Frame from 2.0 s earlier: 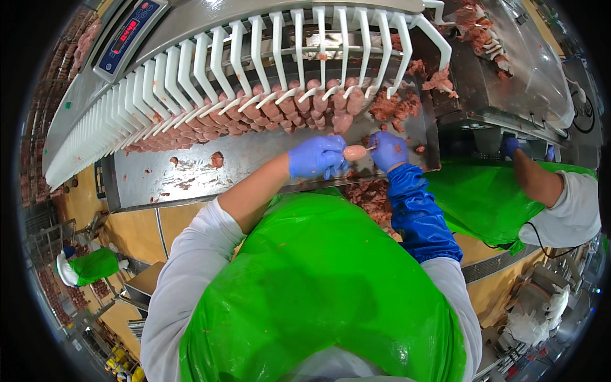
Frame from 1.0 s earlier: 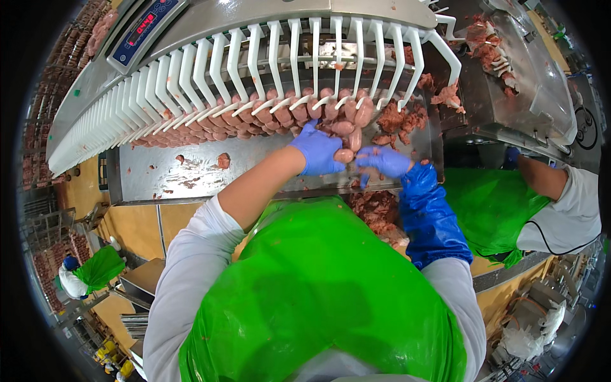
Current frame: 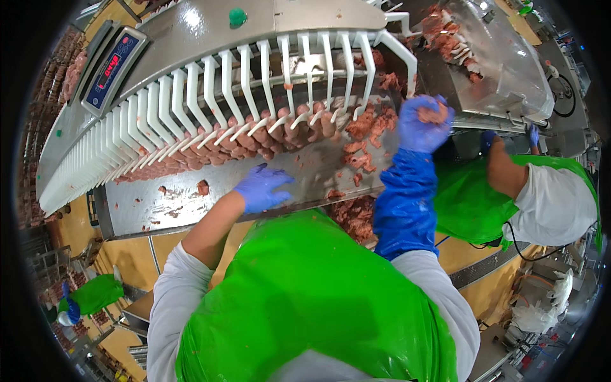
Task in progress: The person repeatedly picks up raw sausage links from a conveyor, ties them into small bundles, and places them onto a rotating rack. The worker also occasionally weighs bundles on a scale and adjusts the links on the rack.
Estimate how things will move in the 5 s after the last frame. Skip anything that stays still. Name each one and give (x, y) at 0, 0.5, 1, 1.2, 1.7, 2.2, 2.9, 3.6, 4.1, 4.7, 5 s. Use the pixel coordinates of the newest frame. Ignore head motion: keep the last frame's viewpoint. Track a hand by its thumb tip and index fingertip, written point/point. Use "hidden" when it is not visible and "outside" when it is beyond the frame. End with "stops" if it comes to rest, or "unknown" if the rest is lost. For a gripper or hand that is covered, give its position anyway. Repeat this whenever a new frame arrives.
pile of meat scraps: (369, 129) (369, 129) (369, 129) (369, 129) (369, 129) (369, 129) (352, 125) (333, 192) (314, 198) (362, 212) hidden
burst sausage piece: hidden hidden (297, 172) (288, 162) (217, 189) (202, 196) (185, 204) stops
medium string of sausage links: hidden hidden hidden hidden hidden hidden hidden (392, 109) (392, 109) (392, 109) (379, 116)
left hand: (284, 197)/(290, 180) (241, 207)/(242, 198) (286, 188)/(285, 174) (292, 172)/(289, 162) (217, 187)/(219, 186) (196, 199)/(187, 187) (255, 192)/(250, 181) (334, 196)/(328, 174) (313, 188)/(317, 175) (285, 207)/(286, 181) (253, 213)/(251, 191)
right hand: (452, 113)/(440, 98) (359, 168)/(365, 156) (307, 169)/(299, 168) (296, 158)/(286, 162) (351, 167)/(357, 164) (383, 163)/(394, 156) (352, 117)/(355, 114) (327, 183)/(323, 180) (306, 180)/(304, 178) (381, 177)/(383, 170) (324, 137)/(330, 124)

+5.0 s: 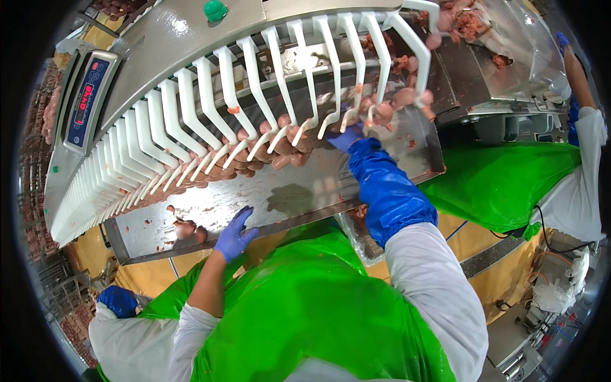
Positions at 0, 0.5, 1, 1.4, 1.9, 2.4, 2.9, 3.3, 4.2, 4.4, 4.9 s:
medium string of sausage links: (387, 107) (334, 143) (264, 181) (312, 187) (341, 135) (362, 123) (342, 145) (320, 139) (357, 122) stops
left hand: (257, 232)/(252, 208) (305, 206)/(307, 205) (262, 169)/(274, 169) (316, 218)/(322, 205) (322, 175)/(322, 187) (353, 168)/(344, 149) (340, 188)/(332, 185) (326, 180)/(318, 174) (267, 197)/(267, 184) (268, 192)/(269, 179) (252, 202)/(251, 191)
right hand: (327, 133)/(331, 119) (296, 202)/(302, 169) (328, 215)/(329, 207) (317, 230)/(322, 221) (374, 130)/(372, 112) (354, 136)/(344, 118) (352, 144)/(323, 133) (325, 156)/(317, 148) (432, 93)/(446, 81) (404, 108)/(407, 100) (449, 86)/(463, 74)

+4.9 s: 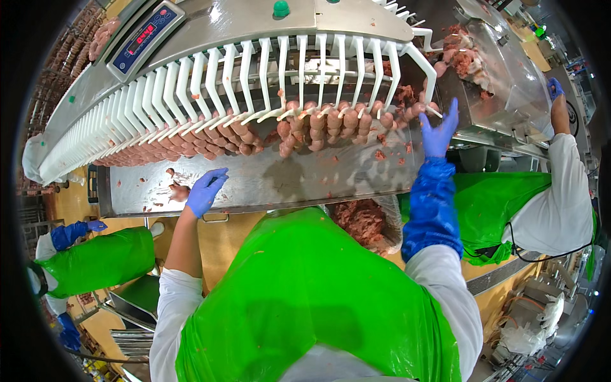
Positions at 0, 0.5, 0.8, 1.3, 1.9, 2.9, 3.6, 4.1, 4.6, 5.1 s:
medium string of sausage links: (323, 127) (323, 127) (323, 127) (329, 126) (321, 125) (337, 131) (336, 130) (322, 129) (309, 128) (309, 128)
long string of sausage links: (417, 110) (416, 124) (428, 134) (409, 122) (409, 122) (409, 122) (409, 122) (387, 123) (365, 136) (373, 123)
left hand: (223, 180)/(226, 171) (264, 174)/(269, 159) (387, 175)/(392, 160) (354, 179)/(351, 188) (390, 164)/(391, 158) (322, 175)/(331, 182) (348, 189)/(332, 180) (327, 179)/(317, 176) (362, 183)/(365, 168) (365, 167)/(358, 171)
right hand: (422, 111)/(438, 102) (420, 131)/(415, 138) (383, 177)/(388, 172) (367, 155)/(370, 156) (362, 163)/(364, 153) (342, 143)/(341, 138) (337, 174)/(326, 174) (357, 144)/(358, 137) (347, 184)/(344, 176) (373, 158)/(379, 158)

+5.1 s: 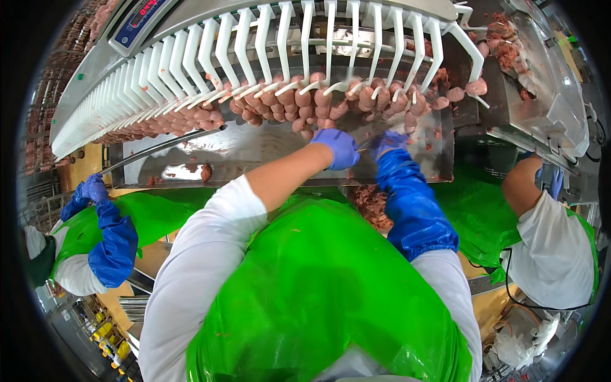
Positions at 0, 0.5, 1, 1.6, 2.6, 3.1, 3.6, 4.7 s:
medium string of sausage links: (286, 105) (286, 105) (290, 102) (278, 118) (266, 99) stops
long string of sausage links: (372, 100) (341, 114) (400, 101) (400, 101) (358, 102) (390, 106) (392, 104) (402, 100)
short string of sausage links: hidden hidden hidden hidden (299, 164) (258, 141) (260, 148) (302, 133)
left hand: (351, 155)/(344, 158) (279, 171)/(291, 172) (293, 141)/(300, 142) (251, 140)/(265, 146) (301, 145)/(311, 144) (204, 111)/(220, 125) (216, 128)/(227, 134) (308, 141)/(316, 149)
right hand: (374, 142)/(382, 142) (392, 142)/(396, 139) (334, 115)/(319, 118) (330, 213)/(329, 219) (292, 194)/(293, 200) (385, 155)/(386, 150) (412, 167)/(409, 161) (320, 142)/(300, 108)

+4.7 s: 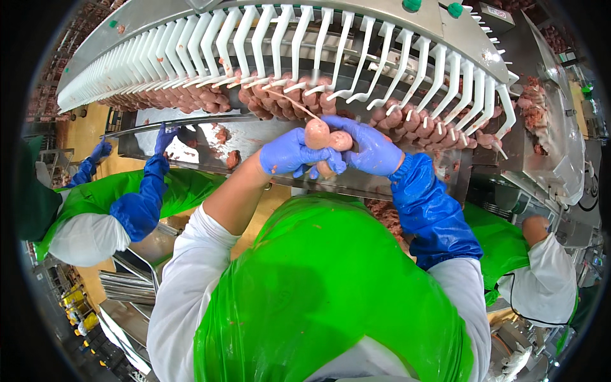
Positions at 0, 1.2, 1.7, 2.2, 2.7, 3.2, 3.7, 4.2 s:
short string of sausage links: (325, 143) (333, 149) (279, 136) (304, 151) (315, 154) (326, 153) (370, 160) (376, 169)
left hand: (331, 152)/(336, 161) (341, 140)/(341, 152) (332, 164)/(329, 151) (350, 175)/(341, 188) (386, 161)/(382, 167) (370, 168)/(364, 166) (296, 163)/(295, 150) (340, 16)/(338, 1)
right hand: (340, 155)/(328, 117) (357, 153)/(344, 127) (335, 164)/(339, 168) (354, 157)/(357, 155) (378, 163)/(368, 153) (381, 164)/(382, 163) (407, 160)/(409, 153) (393, 176)/(391, 166)

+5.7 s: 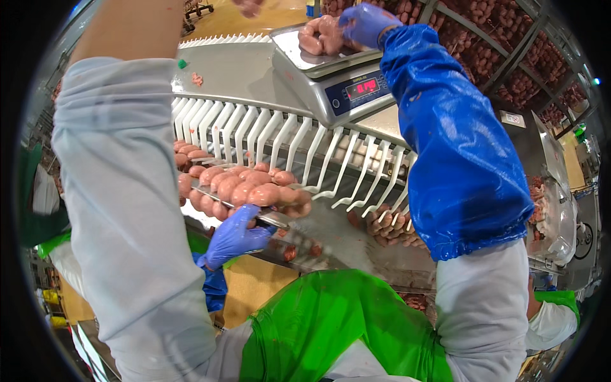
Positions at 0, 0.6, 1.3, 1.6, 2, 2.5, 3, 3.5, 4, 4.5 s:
long string of sausage links: (396, 227) (396, 227) (413, 228) (414, 230) (417, 234) (412, 227) (411, 236) (410, 226) (412, 231) (407, 229)
small bundle of sausage links: (248, 7) (297, 100) (354, 225) (370, 225) (361, 228) stops
right hand: (355, 35)/(357, 32) (417, 277)/(406, 269) (395, 259)/(397, 255) (389, 276)/(391, 275) (396, 268)/(398, 264) (407, 248)/(410, 244) (413, 250)/(416, 246) (366, 240)/(360, 228) (376, 242)/(362, 243) (380, 234)/(364, 229)

